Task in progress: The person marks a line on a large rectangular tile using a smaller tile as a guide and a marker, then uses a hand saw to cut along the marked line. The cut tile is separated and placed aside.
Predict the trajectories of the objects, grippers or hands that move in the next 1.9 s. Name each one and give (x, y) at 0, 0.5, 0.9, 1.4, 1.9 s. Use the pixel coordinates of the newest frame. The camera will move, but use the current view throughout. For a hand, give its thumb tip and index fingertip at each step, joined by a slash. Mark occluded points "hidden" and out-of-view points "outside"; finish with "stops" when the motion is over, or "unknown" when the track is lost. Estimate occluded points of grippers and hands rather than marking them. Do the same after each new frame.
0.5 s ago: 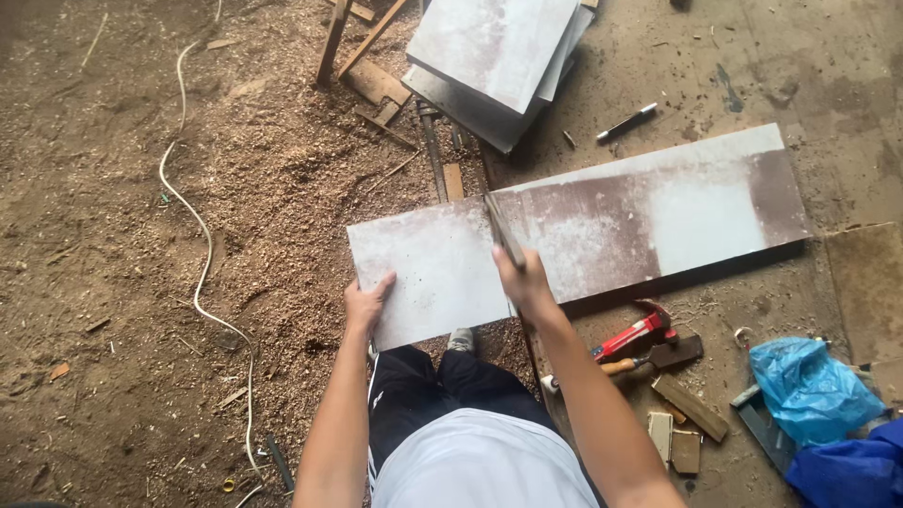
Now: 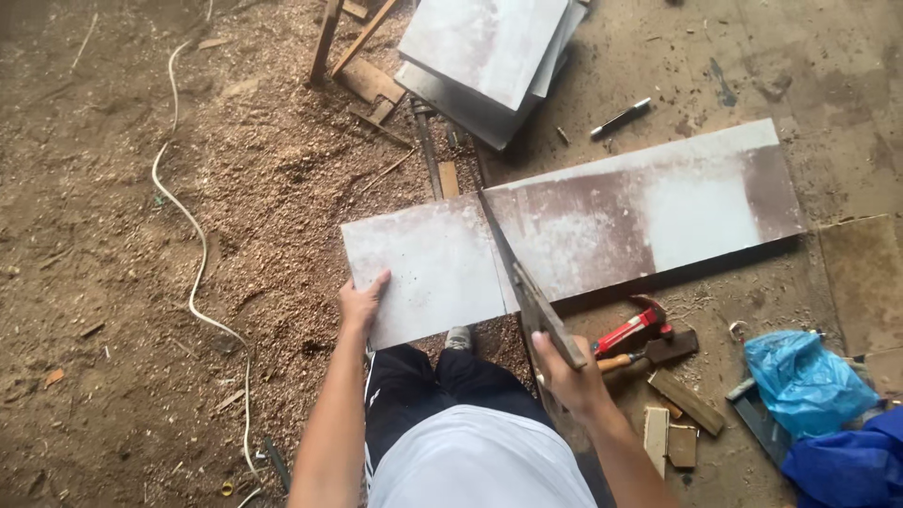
hand saw with wooden handle: (526, 286) (493, 194) (525, 282) (502, 231) (504, 232)
right hand: (535, 334)/(539, 359) (493, 213)/(494, 226) (533, 332)/(541, 358) (495, 245)/(501, 264) (497, 250)/(500, 269)

